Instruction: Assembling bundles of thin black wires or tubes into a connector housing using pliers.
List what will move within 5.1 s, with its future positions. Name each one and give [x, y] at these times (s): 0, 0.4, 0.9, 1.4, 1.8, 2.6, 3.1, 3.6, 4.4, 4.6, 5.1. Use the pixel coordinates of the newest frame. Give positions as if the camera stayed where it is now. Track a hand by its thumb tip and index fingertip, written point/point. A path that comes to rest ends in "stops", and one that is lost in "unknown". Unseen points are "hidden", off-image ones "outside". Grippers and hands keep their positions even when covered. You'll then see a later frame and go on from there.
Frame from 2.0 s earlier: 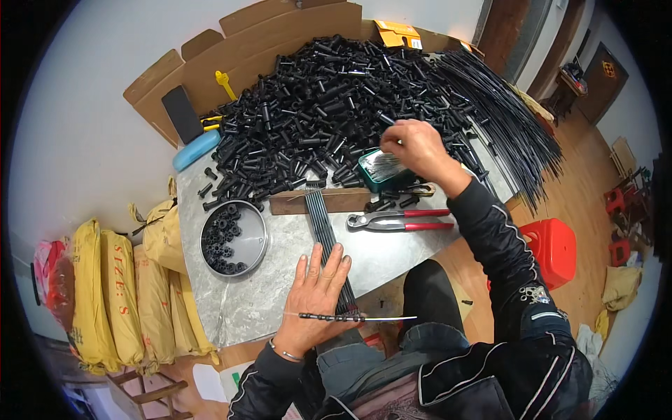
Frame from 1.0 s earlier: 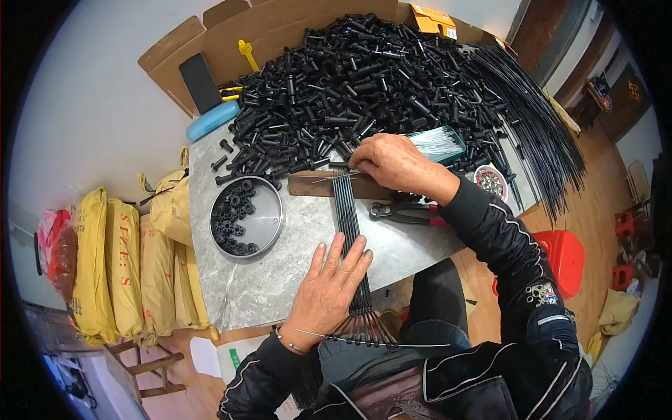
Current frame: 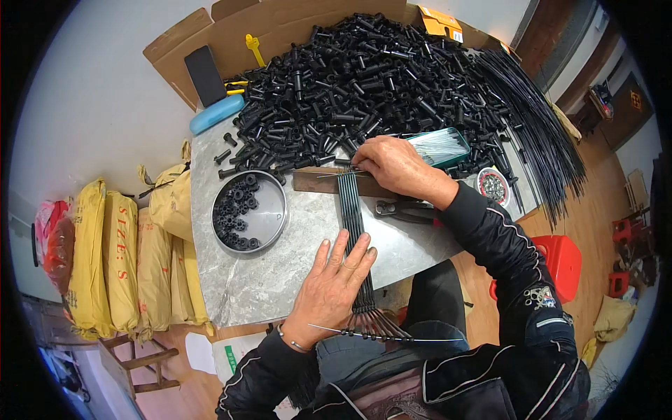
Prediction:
bundle of thin black rods: [357, 243] [355, 241] [355, 240] hidden hidden [354, 240] [354, 240] [353, 241] [255, 341] [319, 332] [406, 350]
thin silver wire: [346, 169] [343, 168] [337, 167] [330, 169] [331, 167] [332, 167] [330, 168] [339, 167] hidden hidden hidden
right hand: [365, 163]/[361, 160] [358, 160]/[363, 158] [360, 160]/[354, 155] [359, 159]/[353, 153] [357, 157]/[351, 149] [363, 159]/[361, 156] [356, 158]/[354, 156] [362, 158]/[361, 154] [348, 333]/[337, 311] [380, 354]/[375, 346] [423, 355]/[410, 343]

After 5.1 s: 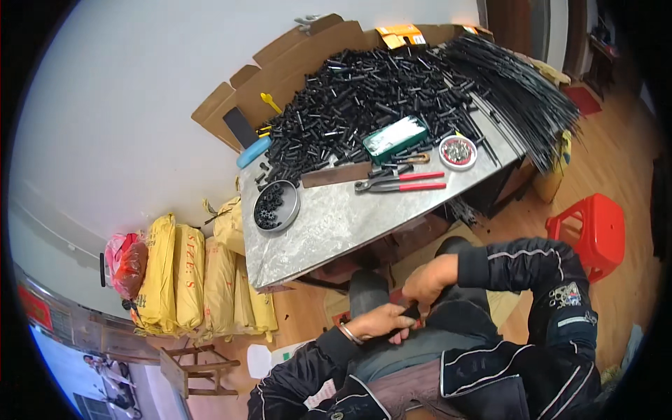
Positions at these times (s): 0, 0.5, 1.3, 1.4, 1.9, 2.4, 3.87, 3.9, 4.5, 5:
bundle of thin black rods: [411, 312] [401, 217] [405, 284] [420, 282] [416, 315] [416, 319] [417, 314] [415, 311] [416, 302] [419, 280]
thin silver wire: hidden hidden [423, 249] [421, 250] [413, 254] [409, 257] [408, 255] [404, 255] [414, 253] [420, 238]
left hand: [413, 319]/[413, 326] [406, 234]/[414, 234] [402, 268]/[420, 268] [404, 267]/[433, 269] [409, 261]/[420, 270] [410, 263]/[421, 272] [415, 265]/[416, 251] [413, 265]/[414, 254] [384, 255]/[389, 235] [328, 127]/[325, 121]
right hand: [425, 315]/[416, 306] [410, 299]/[404, 283] [435, 245]/[420, 240] [436, 194]/[401, 193] [442, 237]/[432, 220] [442, 242]/[441, 237] [429, 249]/[426, 240] [431, 247]/[428, 236] [407, 279]/[395, 279] [411, 260]/[403, 265]

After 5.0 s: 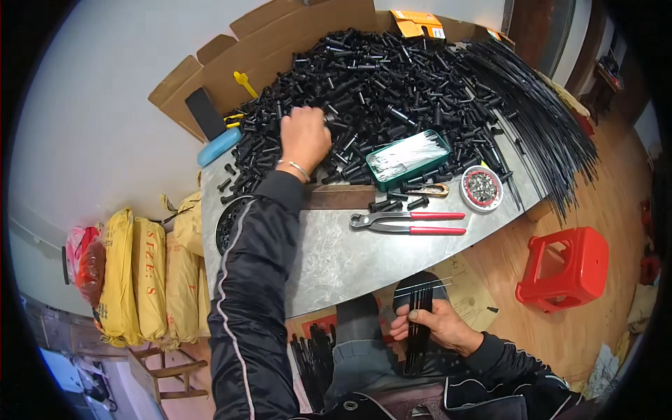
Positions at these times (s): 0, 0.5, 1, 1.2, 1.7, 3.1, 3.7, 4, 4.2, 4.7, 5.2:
bundle of thin black rods: [418, 334] [422, 339] [417, 359] [412, 370] [410, 378] stops
thin silver wire: [422, 286] [425, 291] [412, 298] [408, 308] [406, 315] stops
slim black plastic connector: hidden hidden [354, 273] [356, 308] [358, 304] [358, 303] [356, 303] stops
left hand: [318, 127]/[315, 119] [319, 156]/[322, 145] [371, 282]/[371, 269] [368, 309]/[371, 297] [374, 311]/[374, 295] [377, 306]/[375, 296] [379, 305]/[376, 295] stops
right hand: [411, 312]/[400, 313] [415, 318]/[401, 318] [406, 323]/[397, 320] [399, 333]/[388, 329] [392, 341]/[386, 337] [399, 340]/[390, 335] [398, 340]/[389, 334] [399, 340]/[389, 334] [399, 339]/[388, 332] [399, 340]/[388, 333] [396, 342]/[392, 326]

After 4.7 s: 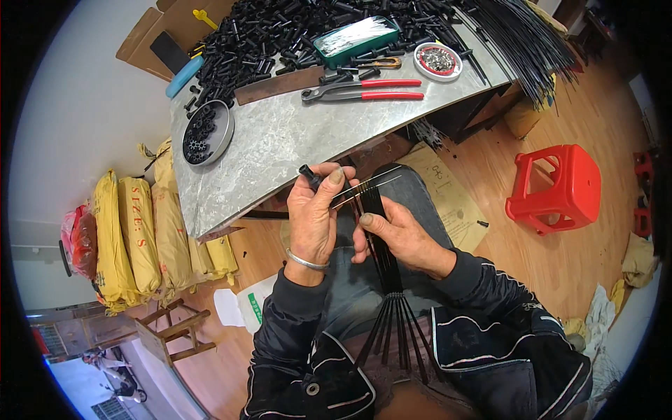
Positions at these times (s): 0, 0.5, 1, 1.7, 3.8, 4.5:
thin silver wire: [368, 185] [366, 186] [371, 181] [355, 190] [362, 190] [360, 189]
slim black plastic connector: [310, 175] [308, 177] [315, 200] [314, 207] [325, 155] [324, 161]
left hand: [335, 173]/[333, 167] [337, 172]/[334, 167] [351, 200]/[347, 188] [343, 202]/[339, 190] [333, 164]/[341, 146] [325, 168]/[340, 158]
right hand: [363, 214]/[353, 212] [361, 217]/[356, 202] [362, 217]/[358, 206] [352, 225]/[366, 234] [350, 218]/[350, 211] [348, 215]/[348, 209]

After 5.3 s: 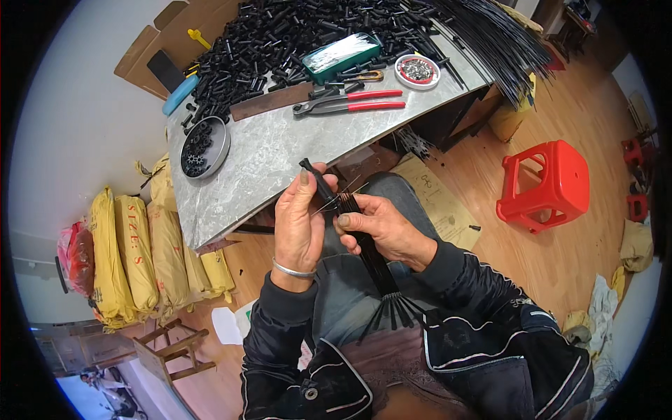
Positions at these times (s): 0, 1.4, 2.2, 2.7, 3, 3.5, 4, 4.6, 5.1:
bundle of thin black rods: [377, 267] [379, 261] [381, 261] [382, 259] [386, 255] [347, 233] [348, 240] stops
thin silver wire: [344, 193] [353, 196] [353, 195] [359, 188] [364, 176] [343, 185] [341, 191] [339, 193] [338, 198]
slim black plastic connector: [311, 170] [317, 170] [323, 166] [325, 161] [331, 146] [307, 150] [304, 163] stops
black plastic connector sleeve: [327, 193] [330, 192] [334, 191] [338, 185] [342, 171] [318, 172] [317, 184] stops
left hand: [305, 172]/[322, 166] [339, 217]/[334, 186] [341, 215]/[336, 191] [336, 211]/[329, 182] [389, 284]/[378, 227] [331, 194]/[323, 180] [328, 204]/[321, 187] [329, 209]/[320, 191] [328, 204]/[327, 189]
right hand: [339, 219]/[338, 218] [349, 229]/[347, 225] [348, 223]/[361, 231] [353, 214]/[341, 211] [347, 201]/[342, 194] [343, 207]/[349, 192] [337, 214]/[347, 219] [335, 222]/[348, 223] [333, 223]/[345, 224]

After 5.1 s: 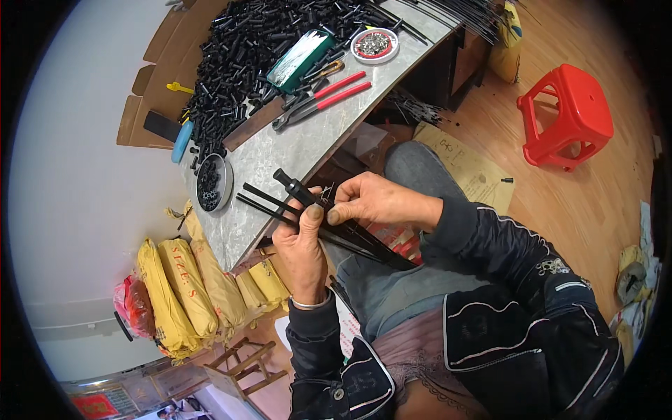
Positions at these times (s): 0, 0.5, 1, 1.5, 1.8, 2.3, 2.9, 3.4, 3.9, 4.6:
bundle of thin black rods: [346, 235] [346, 232] [346, 228] [347, 229] [343, 228] [346, 227] [347, 233] [349, 234] [333, 239] [340, 246]
thin silver wire: [327, 196] [334, 192] [337, 190] [338, 196] [328, 192] [327, 191] [327, 193] [338, 197] [312, 207] [312, 207]
slim black plastic connector: [284, 178] [289, 174] [295, 166] [295, 170] [291, 165] [284, 166] [284, 168] [301, 169] [277, 185] [270, 188]
black plastic connector sleeve: [301, 194] [307, 190] [312, 184] [312, 186] [306, 181] [300, 180] [299, 183] [314, 186] [292, 200] [286, 199]
red-handled pliers: [318, 101] [318, 101] [318, 101] [318, 101] [318, 101] [318, 101] [318, 101] [318, 101] [319, 104] [370, 189]
left hand: [314, 206]/[314, 191] [315, 205]/[312, 190] [311, 198]/[319, 182] [310, 198]/[327, 185] [298, 192]/[324, 181] [297, 196]/[322, 183] [299, 198]/[321, 183] [304, 199]/[333, 183] [294, 214]/[322, 199] [289, 211]/[317, 205]
right hand: [328, 221]/[343, 218] [330, 217]/[352, 214] [332, 215]/[356, 210] [333, 221]/[351, 205] [323, 213]/[330, 189] [335, 194]/[339, 195] [344, 193]/[347, 186] [336, 190]/[348, 194] [333, 112]/[336, 95] [411, 192]/[397, 177]

